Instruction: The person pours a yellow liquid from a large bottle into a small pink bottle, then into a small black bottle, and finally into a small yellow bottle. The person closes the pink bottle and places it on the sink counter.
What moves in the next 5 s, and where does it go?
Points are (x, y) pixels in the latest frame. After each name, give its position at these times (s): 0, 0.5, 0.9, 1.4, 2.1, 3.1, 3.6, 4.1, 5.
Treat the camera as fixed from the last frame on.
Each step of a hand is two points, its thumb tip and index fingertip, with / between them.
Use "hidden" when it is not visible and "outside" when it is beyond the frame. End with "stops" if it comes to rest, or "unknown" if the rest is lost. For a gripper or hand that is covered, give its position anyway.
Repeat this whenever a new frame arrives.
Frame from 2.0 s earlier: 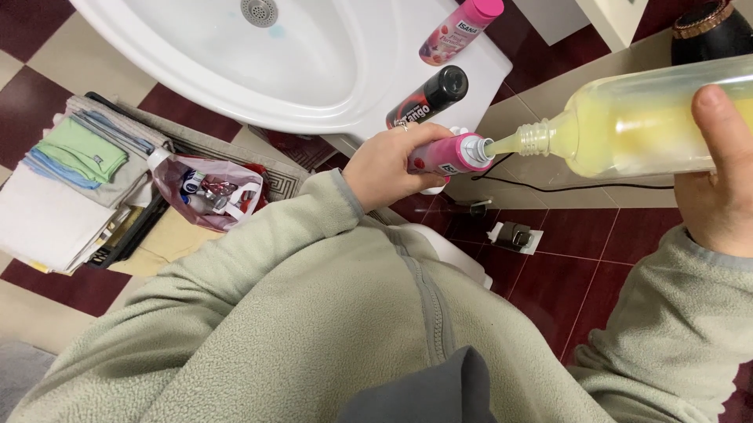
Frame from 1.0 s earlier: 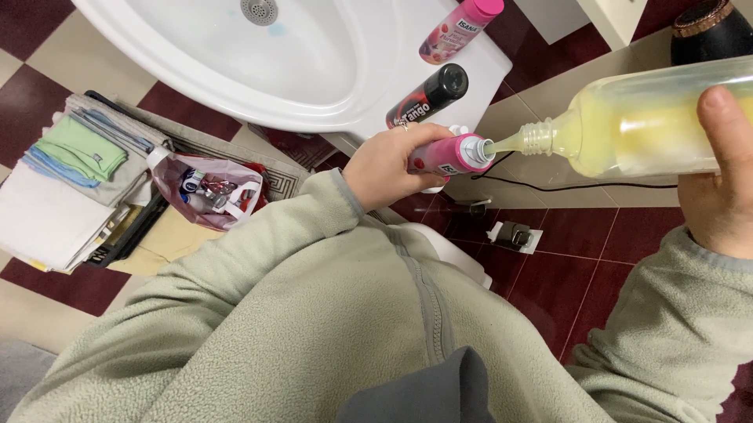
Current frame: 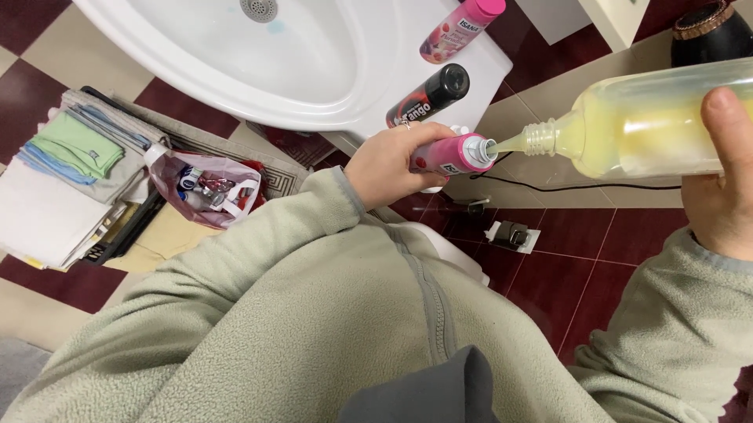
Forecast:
large clear bottle with yellow label: (661, 123) (662, 123) (667, 124) (670, 126) (654, 123) (661, 121) (663, 117) (666, 113) (672, 109)
right hand: (702, 115)/(717, 99) (711, 117)/(717, 101) (716, 116)/(721, 101) (719, 118)/(719, 103) (703, 112)/(680, 98) (734, 124)/(666, 102) (735, 109)/(666, 97) (752, 122)/(674, 93) outside/(676, 87)

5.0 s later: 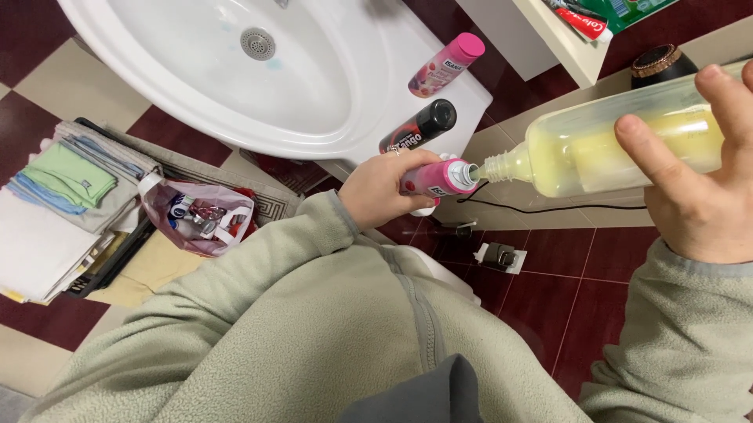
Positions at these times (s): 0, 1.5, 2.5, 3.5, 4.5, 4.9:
large clear bottle with yellow label: (626, 139) (648, 143) (673, 143) outside (586, 51) (557, 68)
uncapped pink Isana bottle: (434, 180) (437, 183) (471, 170) (586, 72) (468, 113) (448, 123)
left hand: (436, 204)/(446, 167) (432, 207)/(445, 165) (465, 195)/(479, 162) (584, 91)/(614, 55) (465, 124)/(486, 105) (441, 136)/(458, 118)
right hand: (703, 142)/(627, 121) (717, 129)/(641, 123) (733, 129)/(681, 120) outside (632, 43)/(590, 31) (574, 62)/(545, 55)

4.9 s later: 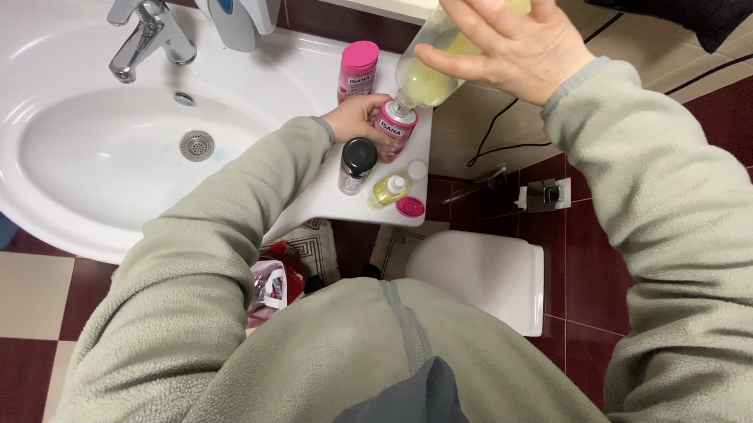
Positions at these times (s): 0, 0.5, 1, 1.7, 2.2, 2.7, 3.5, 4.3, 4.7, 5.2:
large clear bottle with yellow label: (445, 49) (417, 60) (404, 68) (407, 62) (401, 70) (381, 71) (385, 57) (373, 44) stops
uncapped pink Isana bottle: (393, 129) (384, 134) (378, 137) (387, 144) (387, 144) (387, 144) (387, 144) (383, 132) stops
left hand: (391, 146)/(400, 119) (382, 150)/(390, 117) (374, 134)/(390, 104) (389, 134)/(391, 118) (385, 132)/(383, 117) (381, 133)/(380, 120) (385, 133)/(382, 116) (380, 132)/(375, 106) stops
right hand: (462, 30)/(421, 47) (429, 46)/(383, 67) (415, 53)/(363, 77) (431, 87)/(391, 82) (503, 214)/(545, 186) (478, 217)/(502, 187) (420, 160)/(430, 122) (374, 150)/(380, 125) (375, 152)/(382, 122) (376, 153)/(383, 120)

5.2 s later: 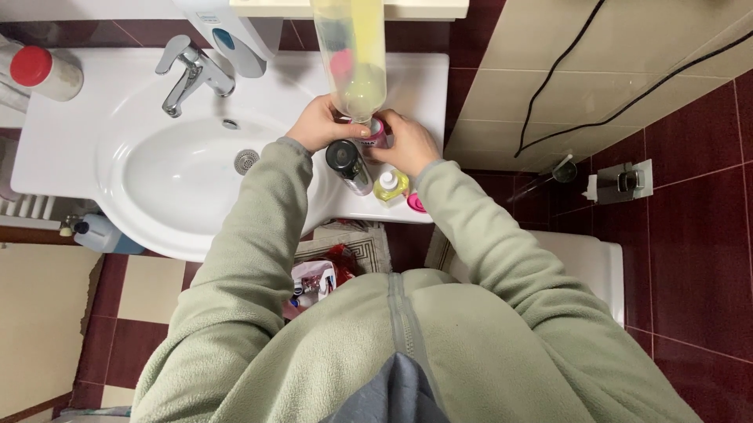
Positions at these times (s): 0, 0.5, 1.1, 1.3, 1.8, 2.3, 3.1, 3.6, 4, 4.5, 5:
large clear bottle with yellow label: (352, 54) (353, 58) (355, 61) (356, 65) (360, 61) (365, 57) (371, 56) (368, 56) (355, 56) (368, 54) (361, 52)
small yellow pump bottle: (389, 184) (389, 184) (389, 184) (389, 187) (382, 165) stops
left hand: (373, 137)/(369, 109) (371, 140)/(371, 111) (371, 135)/(373, 118) (371, 135)/(373, 118) (371, 134)/(373, 120) (372, 131)/(374, 116) (371, 138)/(373, 107) (370, 130)/(375, 109) (368, 127)/(370, 113) (351, 179)/(330, 132) (356, 174)/(347, 136)
right hand: (369, 153)/(376, 121) (375, 156)/(384, 122) (391, 160)/(396, 148) (377, 201)/(391, 161) (384, 182)/(391, 157) (382, 175)/(392, 149) (355, 216)/(335, 179) (383, 147)/(386, 147) (339, 102)/(361, 55) (353, 100)/(373, 51) (351, 102)/(370, 52)

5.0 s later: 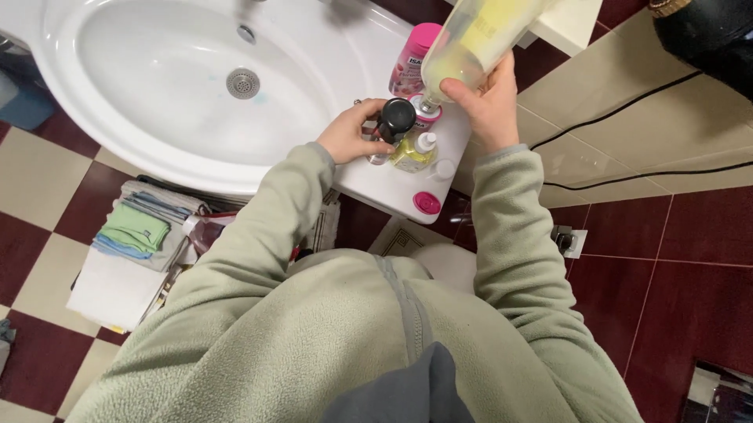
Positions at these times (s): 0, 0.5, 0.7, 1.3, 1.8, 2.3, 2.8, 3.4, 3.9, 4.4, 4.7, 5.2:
large clear bottle with yellow label: (478, 38) (478, 39) (478, 38) (482, 39) (496, 33) (522, 13) (560, 8) (547, 19) (556, 4) outside (550, 4) outside
left hand: (393, 151)/(398, 109) (400, 153)/(400, 100) (394, 143)/(392, 94) (356, 142)/(359, 114) (343, 144)/(347, 117) (341, 141)/(344, 114) (336, 140)/(338, 112) (323, 142)/(324, 116) (314, 140)/(316, 117) stops
right hand: (447, 82)/(479, 41) (443, 81)/(481, 38) (444, 81)/(483, 36) (438, 92)/(483, 44) (440, 101)/(481, 53) (455, 86)/(494, 45) (483, 70)/(513, 52) (499, 62)/(526, 50) (500, 53)/(538, 25) (506, 48)/(550, 19) (480, 65)/(514, 51) (484, 59)/(529, 34)

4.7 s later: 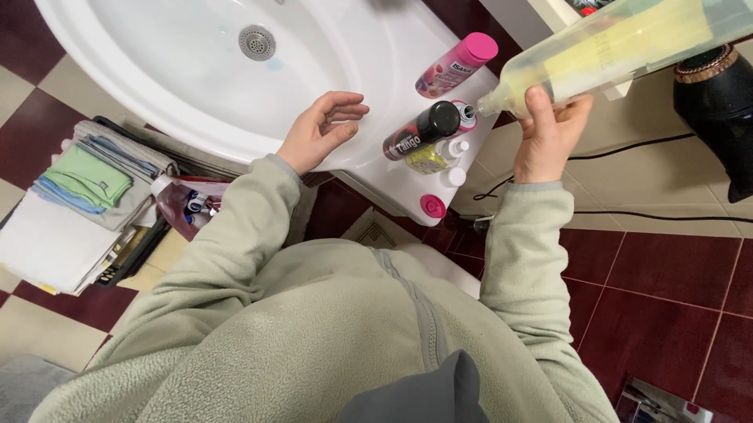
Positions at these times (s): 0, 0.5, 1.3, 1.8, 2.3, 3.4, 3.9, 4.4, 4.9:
large clear bottle with yellow label: (614, 49) (625, 45) (625, 47) (610, 51) (614, 52) (614, 57) (622, 57) (617, 59) (632, 88)
right hand: (536, 89)/(563, 83) (545, 85)/(584, 70) (541, 84)/(583, 67) (527, 89)/(572, 64) (530, 89)/(573, 69) (538, 87)/(578, 72) (547, 83)/(592, 64) (543, 87)/(587, 68) (547, 101)/(567, 105)

